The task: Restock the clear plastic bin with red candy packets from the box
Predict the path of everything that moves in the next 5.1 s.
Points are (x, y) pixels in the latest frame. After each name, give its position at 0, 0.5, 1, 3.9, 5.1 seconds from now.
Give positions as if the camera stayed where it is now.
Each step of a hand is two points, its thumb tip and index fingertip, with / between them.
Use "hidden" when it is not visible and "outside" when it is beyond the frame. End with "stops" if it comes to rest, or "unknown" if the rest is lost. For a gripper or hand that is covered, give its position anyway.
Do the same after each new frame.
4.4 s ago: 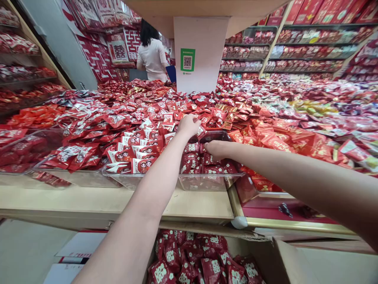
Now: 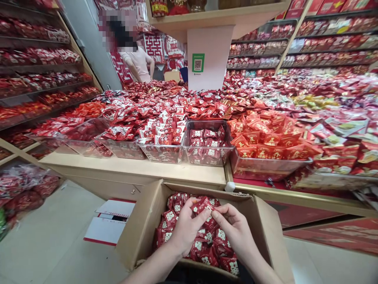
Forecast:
dark red candy packet: (204, 207) (201, 220) (200, 175) (198, 138) (202, 137)
left hand: (207, 210)/(202, 202) (207, 231)/(205, 202) (191, 167)/(195, 161) (195, 126)/(197, 123) (202, 149)/(203, 137)
right hand: (217, 215)/(216, 214) (209, 219)/(212, 225) (207, 174)/(205, 176) (200, 145)/(201, 145) (204, 144)/(203, 141)

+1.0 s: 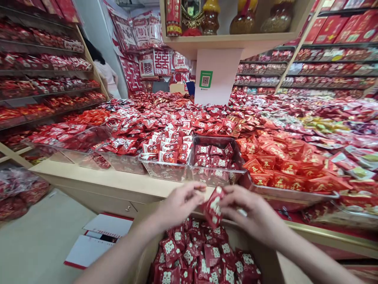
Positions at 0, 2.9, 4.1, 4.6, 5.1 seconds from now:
dark red candy packet: (214, 207) (206, 155) (210, 154) hidden hidden
left hand: (203, 196)/(207, 187) (205, 144)/(207, 140) (210, 168)/(211, 154) (203, 166)/(210, 144) unknown
right hand: (224, 208)/(221, 210) (208, 163)/(208, 162) (213, 162)/(210, 158) unknown

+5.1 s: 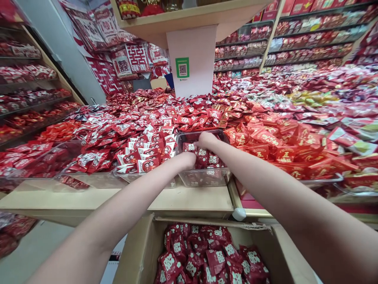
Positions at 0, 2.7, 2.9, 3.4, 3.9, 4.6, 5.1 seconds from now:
dark red candy packet: hidden hidden hidden hidden (225, 279) (205, 255) (218, 156)

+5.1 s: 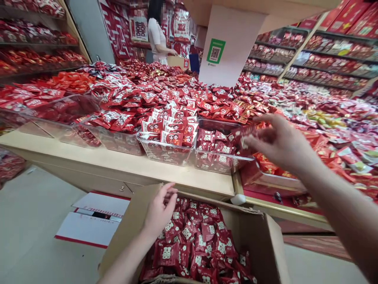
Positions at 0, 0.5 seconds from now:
dark red candy packet: (247, 140) (230, 139)
left hand: (177, 196)/(176, 185) (170, 201)/(172, 188)
right hand: (242, 144)/(247, 130) (233, 144)/(233, 140)

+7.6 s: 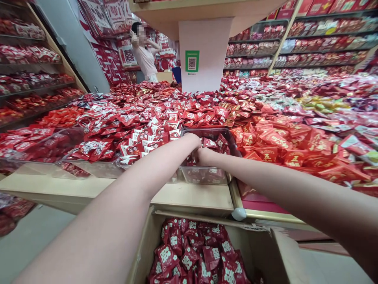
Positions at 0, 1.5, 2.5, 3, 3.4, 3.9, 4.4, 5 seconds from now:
dark red candy packet: hidden (204, 146) (207, 147) (212, 146) (214, 147) (213, 147) (211, 142) (207, 135)
left hand: (211, 138)/(209, 139) (199, 153)/(201, 149) (199, 153)/(198, 148) (211, 153)/(204, 146) (213, 155)/(206, 147) (211, 156)/(207, 148) (209, 145)/(205, 141) (206, 127)/(204, 131)
right hand: (201, 165)/(198, 163) (214, 158)/(208, 157) (214, 160)/(211, 152) (216, 147)/(214, 142) (217, 141)/(215, 140) (219, 153)/(218, 146) (219, 149)/(217, 147) (208, 147)/(208, 133)

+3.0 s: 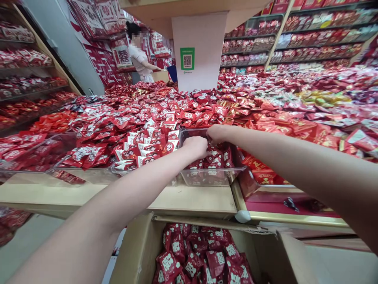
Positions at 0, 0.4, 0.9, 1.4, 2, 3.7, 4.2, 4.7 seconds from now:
dark red candy packet: (211, 147) (214, 148) (213, 148) (210, 143) (206, 136) hidden hidden hidden
left hand: (211, 155)/(203, 148) (213, 157)/(205, 149) (210, 157)/(206, 149) (208, 146)/(203, 142) (204, 128)/(203, 131) (202, 151)/(203, 148) (213, 150)/(212, 145) (213, 160)/(217, 149)
right hand: (215, 148)/(213, 143) (217, 142)/(213, 140) (219, 154)/(217, 147) (218, 150)/(216, 147) (207, 149)/(206, 134) unknown

